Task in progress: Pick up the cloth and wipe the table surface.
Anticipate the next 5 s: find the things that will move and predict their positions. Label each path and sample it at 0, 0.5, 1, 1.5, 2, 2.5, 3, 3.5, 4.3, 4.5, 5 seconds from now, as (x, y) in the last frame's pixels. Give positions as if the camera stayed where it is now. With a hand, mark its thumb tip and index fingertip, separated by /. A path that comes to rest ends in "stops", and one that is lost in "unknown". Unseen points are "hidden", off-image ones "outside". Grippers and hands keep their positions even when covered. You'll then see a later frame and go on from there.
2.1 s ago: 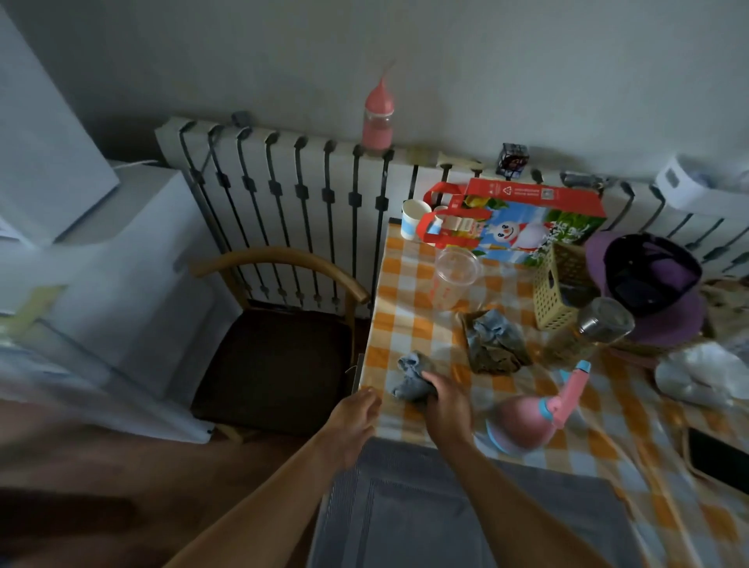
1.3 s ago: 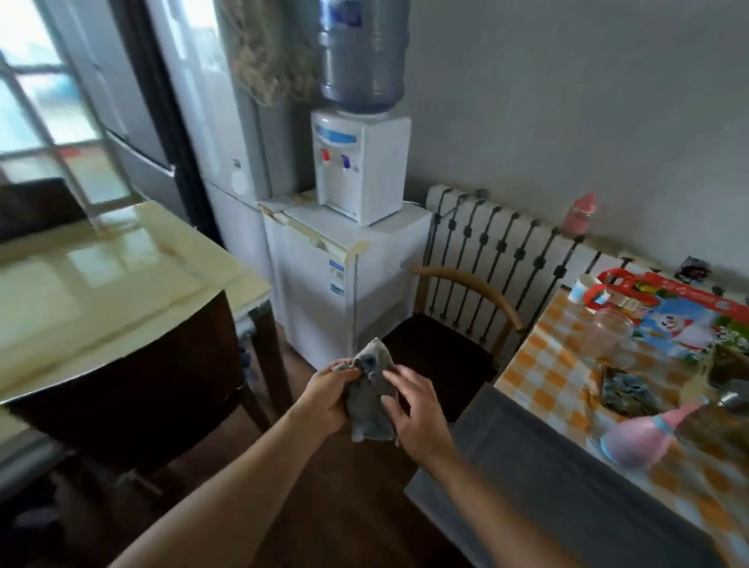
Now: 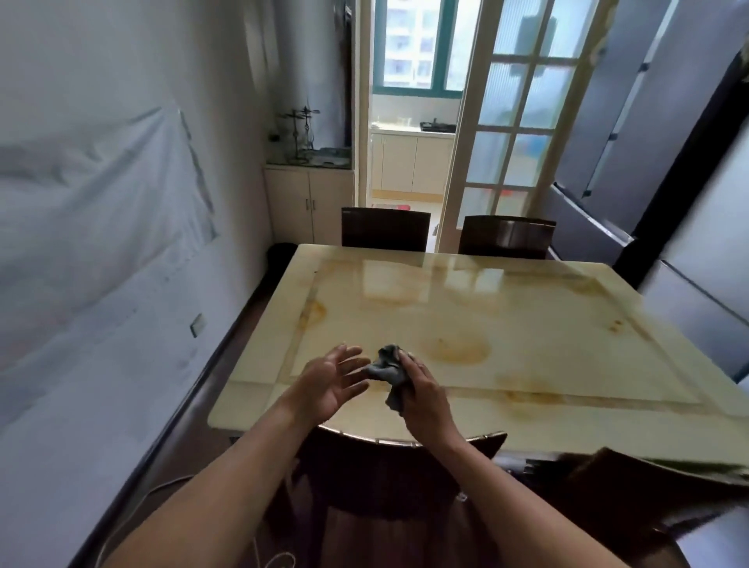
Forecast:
grey cleaning cloth: (391, 374) (352, 310) (326, 298) (326, 256) (324, 265) (314, 248) (323, 246) (309, 252) (332, 262) (289, 271) (334, 279)
left hand: (346, 345)/(366, 351) (302, 285)/(312, 291) (283, 272)/(285, 275) (299, 272)/(292, 264) (302, 285)/(299, 263) (304, 286)/(302, 264) (305, 285)/(302, 264) (304, 284)/(296, 260) (293, 291)/(285, 269) (283, 298)/(274, 275) (280, 296)/(279, 286)
right hand: (401, 385)/(397, 353) (359, 304)/(350, 291) (329, 288)/(331, 280) (330, 250)/(333, 245) (319, 269)/(323, 259) (306, 251)/(310, 244) (315, 249)/(318, 243) (303, 259)/(301, 250) (323, 267)/(327, 259) (283, 280)/(280, 270) (329, 284)/(334, 276)

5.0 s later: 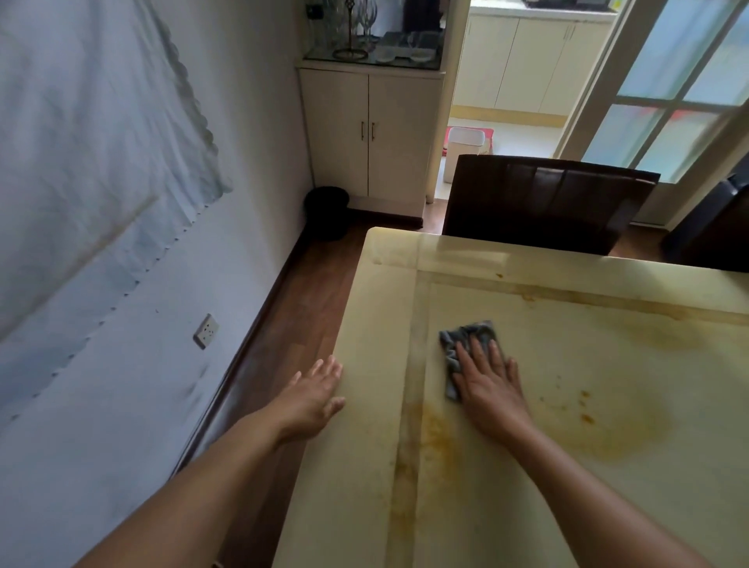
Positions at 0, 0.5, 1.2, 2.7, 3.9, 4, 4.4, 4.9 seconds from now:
grey cleaning cloth: (466, 351) (336, 436) (447, 444) outside outside outside outside outside
left hand: (344, 397)/(338, 359) (326, 399)/(335, 365) (318, 442)/(341, 403) outside outside outside outside outside
right hand: (456, 367)/(461, 337) (320, 485)/(302, 438) (422, 479)/(428, 428) outside outside outside outside outside

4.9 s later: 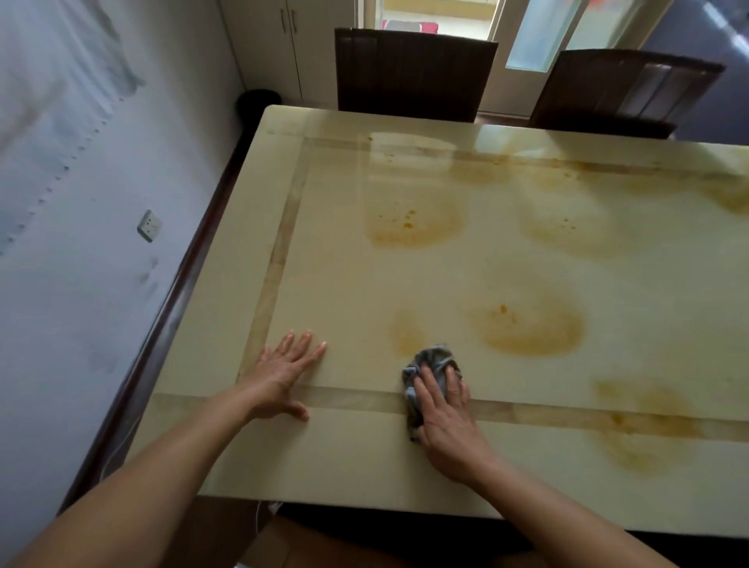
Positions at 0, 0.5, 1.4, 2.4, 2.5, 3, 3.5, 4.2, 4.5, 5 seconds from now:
grey cleaning cloth: (428, 381) (378, 323) (387, 260) (429, 210) (453, 211) (432, 195) (383, 150) (392, 150) (366, 124) (468, 127)
left hand: (311, 412)/(318, 335) (310, 410)/(304, 326) (332, 283)/(329, 221) (340, 274)/(327, 214) (341, 270)/(330, 211) (347, 234)/(339, 183) (347, 235)/(339, 183) (368, 189)/(354, 145) stops
right hand: (414, 416)/(413, 366) (363, 342)/(366, 312) (372, 278)/(373, 250) (416, 225)/(419, 201) (437, 225)/(443, 202) (414, 211)/(421, 187) (370, 164)/(373, 144) (382, 166)/(380, 144) (358, 136)/(354, 119) (454, 136)/(461, 120)

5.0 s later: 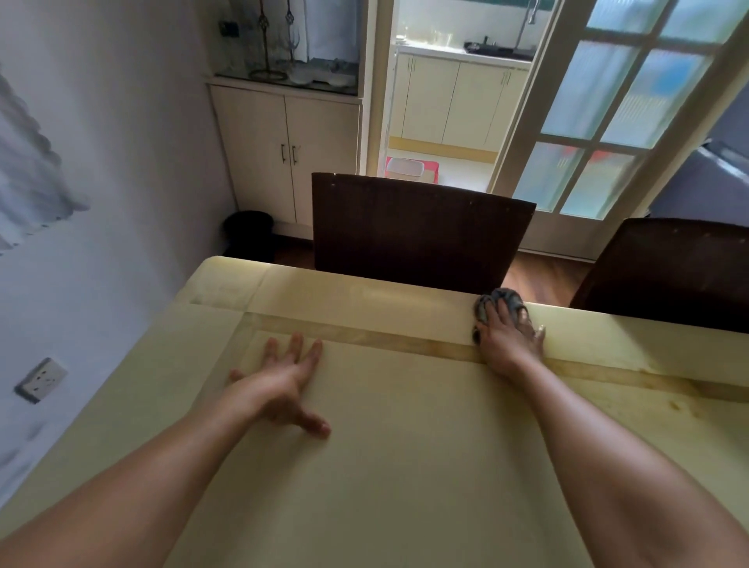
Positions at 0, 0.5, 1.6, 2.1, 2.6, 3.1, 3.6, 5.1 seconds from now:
grey cleaning cloth: (499, 310) (497, 306) (568, 380) (486, 472) (537, 524) outside outside outside
left hand: (329, 431)/(318, 338) (328, 431)/(317, 339) (396, 526)/(402, 404) outside/(415, 464) outside/(416, 492) outside outside unknown
right hand: (479, 323)/(487, 297) (480, 319)/(486, 293) (538, 396)/(543, 361) (472, 505)/(466, 451) outside/(510, 493) outside outside unknown

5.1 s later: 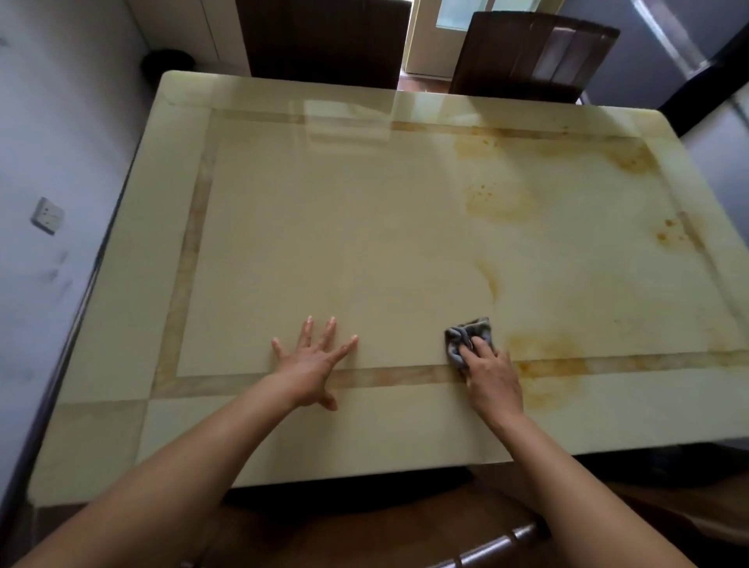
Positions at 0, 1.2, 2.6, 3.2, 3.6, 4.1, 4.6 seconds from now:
grey cleaning cloth: (468, 342) (464, 427) (579, 346) (481, 296) (551, 292) (469, 250) (526, 243)
left hand: (334, 405)/(354, 334) (387, 426)/(403, 347) (446, 419)/(443, 340) (428, 339)/(426, 269) (430, 324)/(422, 260) (427, 324)/(422, 259) (438, 266)/(428, 205)
right hand: (471, 367)/(459, 347) (453, 431)/(451, 408) (586, 389)/(567, 351) (486, 326)/(471, 306) (537, 317)/(534, 305) (465, 267)/(457, 239) (511, 262)/(505, 251)

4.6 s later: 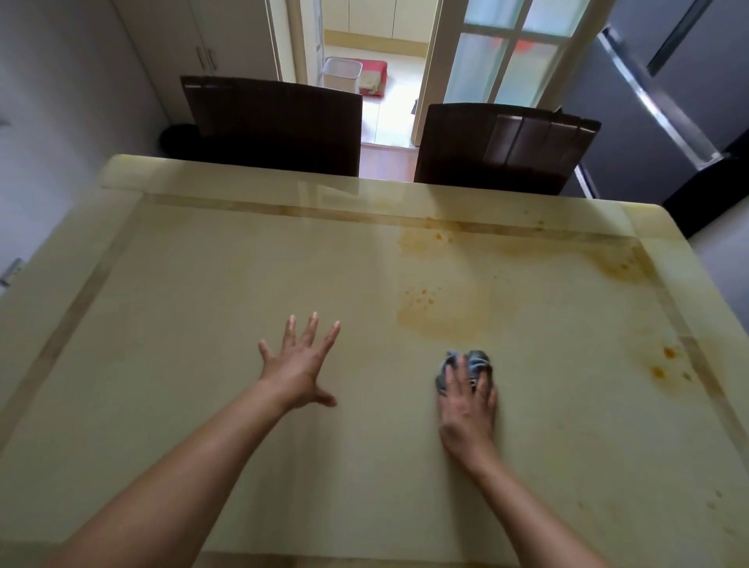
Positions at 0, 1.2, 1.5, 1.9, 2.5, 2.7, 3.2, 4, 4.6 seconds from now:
grey cleaning cloth: (465, 371) (437, 307) (375, 283) (446, 258) (419, 249) (373, 232) (466, 222) (410, 182) (424, 206)
left hand: (335, 400)/(336, 319) (339, 368)/(344, 296) (339, 370)/(344, 295) (338, 354)/(344, 288) (358, 294)/(351, 237) (359, 295)/(351, 237) (358, 293)/(351, 236) (362, 274)/(349, 219) (363, 275)/(346, 220)
right hand: (441, 398)/(442, 376) (426, 326)/(421, 297) (372, 308)/(362, 277) (442, 278)/(435, 251) (409, 264)/(405, 242) (373, 252)/(362, 225) (454, 234)/(459, 215) (405, 198)/(398, 178) (419, 223)/(410, 203)

